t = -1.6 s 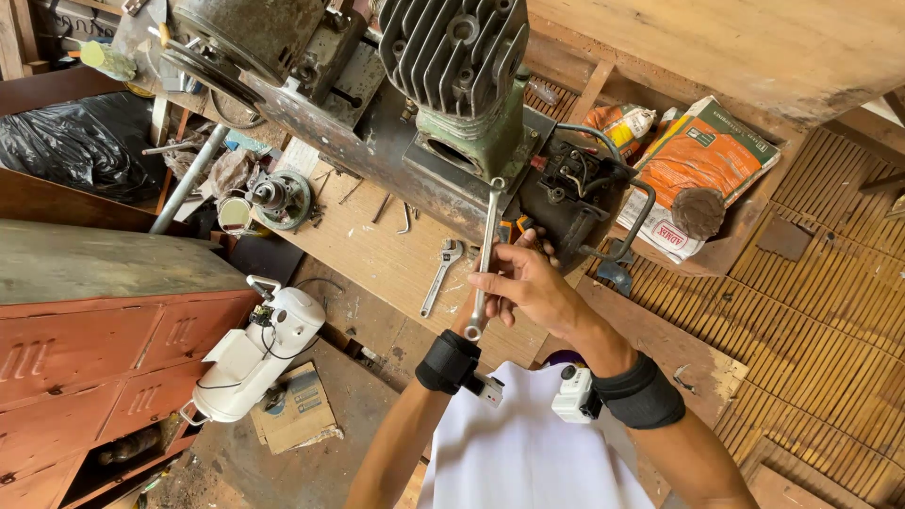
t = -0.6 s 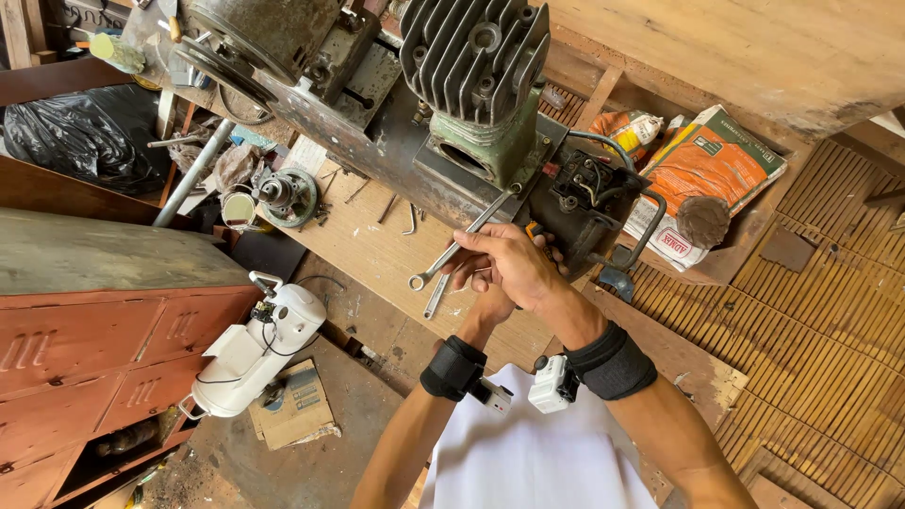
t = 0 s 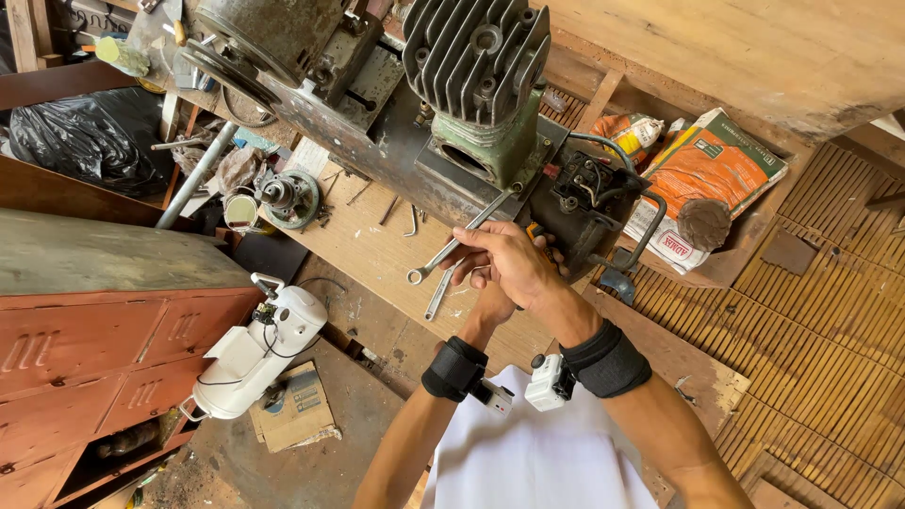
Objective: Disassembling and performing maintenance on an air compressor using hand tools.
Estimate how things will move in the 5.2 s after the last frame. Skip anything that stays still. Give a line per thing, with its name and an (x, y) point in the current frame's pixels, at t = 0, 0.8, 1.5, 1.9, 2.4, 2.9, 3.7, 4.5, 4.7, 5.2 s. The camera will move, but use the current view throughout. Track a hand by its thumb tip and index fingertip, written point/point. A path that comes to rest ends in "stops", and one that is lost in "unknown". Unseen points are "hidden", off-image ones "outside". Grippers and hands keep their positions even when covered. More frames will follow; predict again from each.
silver ring wrench: (465, 232) (453, 211) (496, 236) (564, 243) (589, 222) (590, 229) (574, 252) (501, 256) (492, 251) (472, 238)
left hand: (533, 247)/(539, 230) (535, 247)/(540, 227) (521, 265)/(530, 232) (540, 236)/(548, 248) (543, 237)/(555, 235) (544, 239)/(557, 238) (541, 240)/(551, 242) (528, 278)/(528, 249) (540, 271)/(539, 243) (536, 265)/(540, 246)
right hand: (463, 231)/(454, 243) (452, 205)/(441, 223) (491, 240)/(484, 258) (581, 247)/(558, 259) (634, 229)/(598, 241) (645, 237)/(604, 245) (590, 289)/(573, 284) (505, 247)/(487, 266) (497, 239)/(480, 258) (479, 229)/(475, 245)

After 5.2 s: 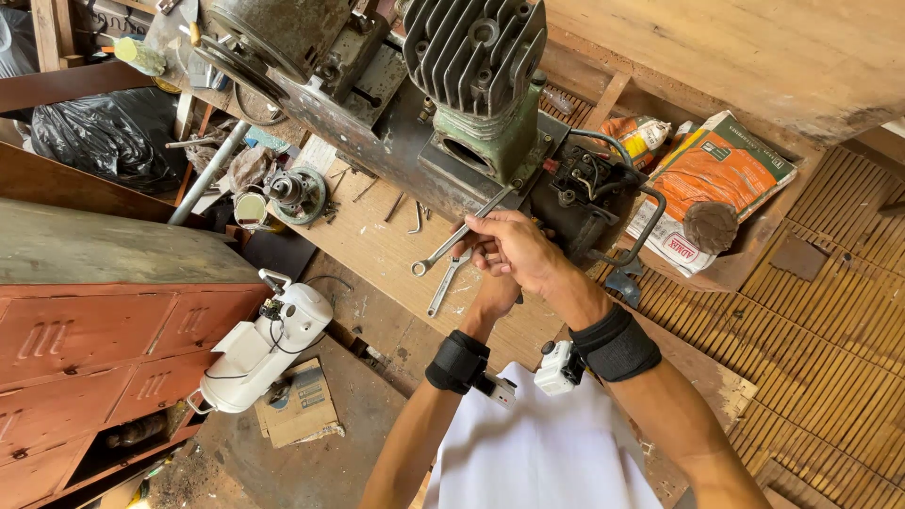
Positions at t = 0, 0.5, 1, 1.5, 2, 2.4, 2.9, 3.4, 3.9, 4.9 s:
silver ring wrench: (465, 228) (486, 238) (574, 238) (520, 244) (492, 245) (503, 248) (524, 253) (499, 252) (467, 229) (468, 228)
left hand: (532, 259)/(537, 242) (528, 272)/(530, 243) (535, 233)/(545, 239) (526, 233)/(533, 241) (524, 270)/(519, 245) (523, 253)/(526, 238) (522, 241)/(531, 255) (529, 253)/(531, 236) (531, 251)/(529, 221) (536, 255)/(531, 218)
right hand: (472, 218)/(468, 235) (487, 229)/(474, 250) (569, 226)/(563, 252) (524, 234)/(516, 255) (494, 232)/(481, 236) (506, 233)/(506, 197) (515, 210)/(498, 202) (507, 207)/(498, 208) (490, 201)/(488, 186) (494, 200)/(494, 189)

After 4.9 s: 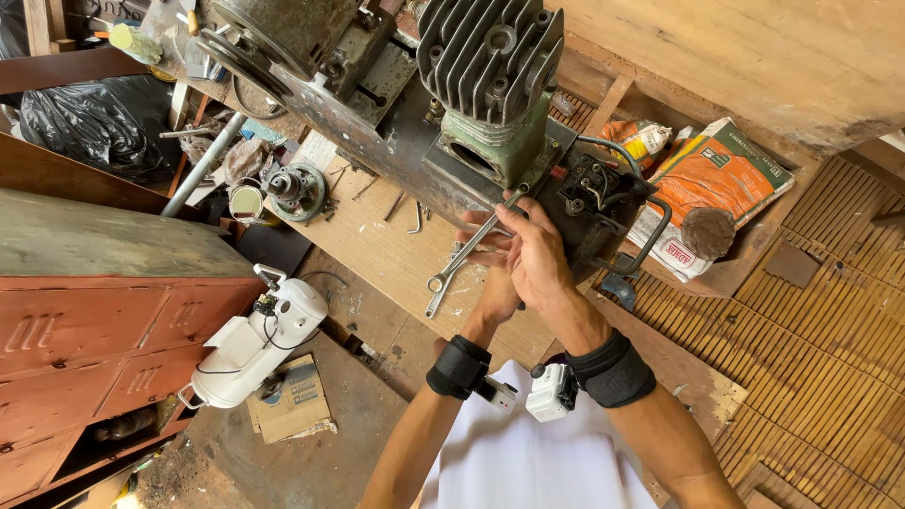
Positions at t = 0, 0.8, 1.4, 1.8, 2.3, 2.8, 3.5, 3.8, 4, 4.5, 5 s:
silver ring wrench: (478, 236) (482, 243) (488, 246) (524, 258) (575, 236) (579, 228) (574, 231) (572, 289) (545, 282) (491, 262) (473, 251)
left hand: (542, 262)/(538, 224) (535, 258)/(536, 227) (528, 258)/(518, 229) (531, 253)/(532, 243) (542, 241)/(554, 245) (542, 241)/(555, 242) (542, 240)/(556, 241) (537, 245)/(545, 248) (534, 253)/(541, 252) (537, 261)/(537, 237) (541, 259)/(540, 233)
right hand: (505, 209)/(504, 197) (507, 212)/(500, 195) (507, 218)/(499, 196) (525, 231)/(513, 218) (603, 247)/(582, 234) (611, 239)/(604, 250) (614, 247)/(594, 248) (552, 262)/(530, 259) (536, 239)/(519, 247) (498, 217)/(482, 208) (500, 213)/(491, 201)

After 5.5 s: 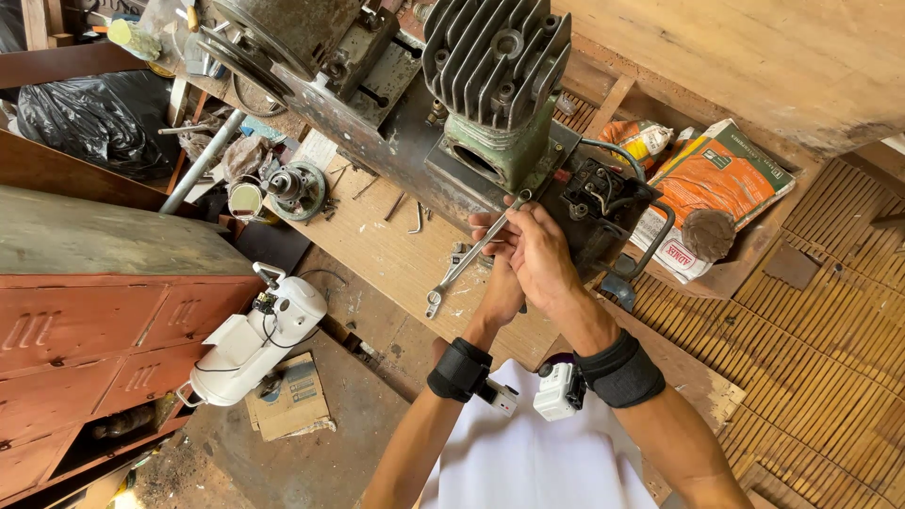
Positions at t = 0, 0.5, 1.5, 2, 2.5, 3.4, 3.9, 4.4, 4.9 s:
silver ring wrench: (479, 245) (471, 231) (464, 224) (462, 221) (506, 258) (589, 230) (585, 232) (555, 248) (521, 255)
left hand: (533, 249)/(530, 227) (536, 248)/(536, 221) (546, 261)/(539, 230) (546, 260)/(541, 232) (534, 257)/(538, 246) (541, 244)/(552, 246) (541, 246)/(554, 245) (538, 247)/(544, 259) (537, 263)/(547, 247)
right hand: (516, 212)/(505, 201) (513, 200)/(503, 202) (506, 203)/(501, 202) (506, 197)/(491, 199) (524, 218)/(512, 213) (634, 245)/(601, 236) (632, 251)/(618, 242) (553, 280)/(549, 277) (516, 264)/(508, 274)

